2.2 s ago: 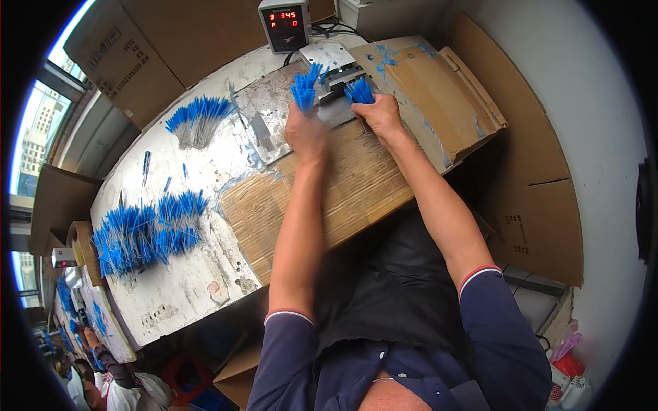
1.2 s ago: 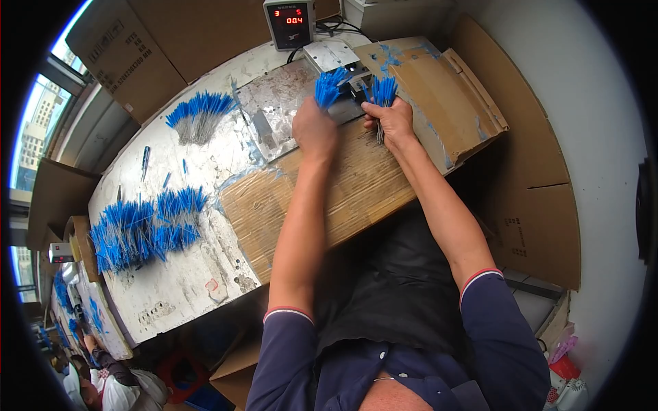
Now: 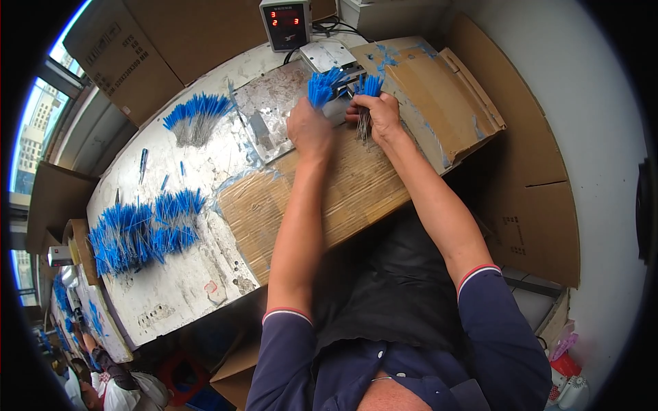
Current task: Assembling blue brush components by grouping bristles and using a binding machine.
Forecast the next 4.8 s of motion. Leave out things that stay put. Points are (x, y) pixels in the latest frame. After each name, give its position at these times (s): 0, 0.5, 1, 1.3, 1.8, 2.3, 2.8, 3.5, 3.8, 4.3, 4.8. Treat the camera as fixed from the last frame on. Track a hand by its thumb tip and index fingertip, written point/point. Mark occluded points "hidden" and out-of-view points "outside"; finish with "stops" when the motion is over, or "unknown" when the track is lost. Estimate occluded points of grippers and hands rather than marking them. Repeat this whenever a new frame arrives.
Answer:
large bundle of blue-tipped wire brushes: (322, 89) (328, 90) (310, 88) (297, 89) (297, 89) (308, 90) (324, 88) (311, 89) (312, 88) (325, 90) (319, 88)
small bundle of blue-tipped wire brushes: (369, 98) (369, 106) (377, 99) (351, 116) (366, 96) (365, 93) (379, 103) (371, 99) stops
right hand: (355, 98)/(358, 97) (351, 112)/(356, 104) (366, 98)/(370, 97) (346, 124)/(357, 120) (355, 105)/(359, 107) (355, 101)/(358, 102) (364, 106)/(366, 105) (353, 107)/(359, 106) stops

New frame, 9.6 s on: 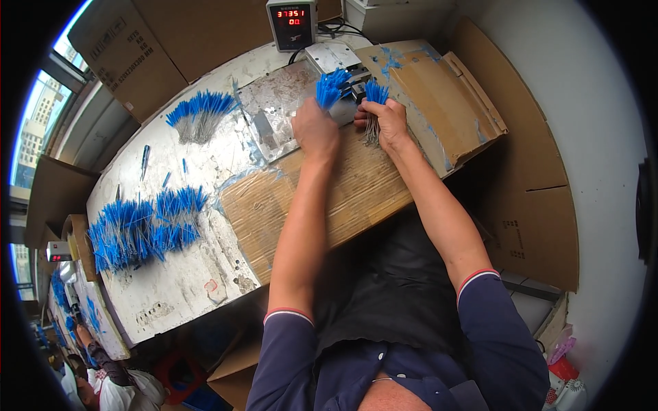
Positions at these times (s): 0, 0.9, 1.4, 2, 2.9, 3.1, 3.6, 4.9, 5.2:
large bundle of blue-tipped wire brushes: (329, 89) (319, 88) (326, 89) (333, 90) (321, 89) (334, 91) (339, 93) (315, 89) (313, 89)

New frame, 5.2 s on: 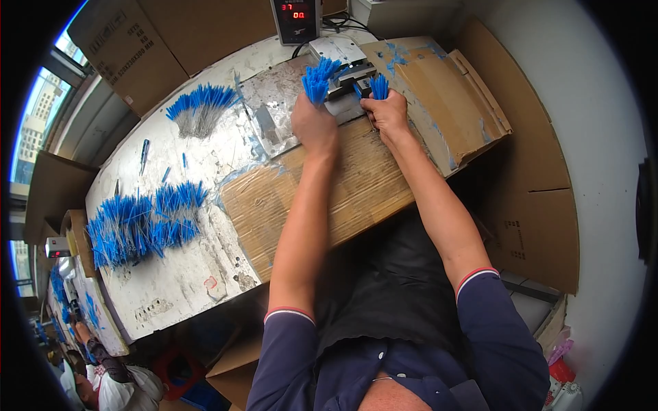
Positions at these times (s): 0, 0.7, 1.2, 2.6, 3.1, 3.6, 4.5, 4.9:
large bundle of blue-tipped wire brushes: (318, 83) (335, 84) (341, 87) (337, 86) (321, 82) (323, 84) (335, 85) (340, 86)
left hand: (317, 101)/(313, 98) (328, 104)/(323, 100) (328, 106)/(327, 102) (327, 107)/(324, 102) (321, 101)/(315, 99) (320, 104)/(316, 99) (328, 104)/(323, 100) (329, 106)/(326, 102)

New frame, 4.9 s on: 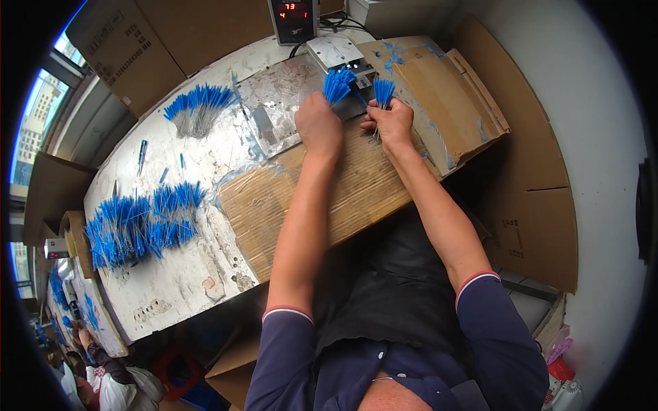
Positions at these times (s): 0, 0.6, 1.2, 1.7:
large bundle of blue-tipped wire brushes: (336, 86) (320, 83) (331, 85) (328, 84)

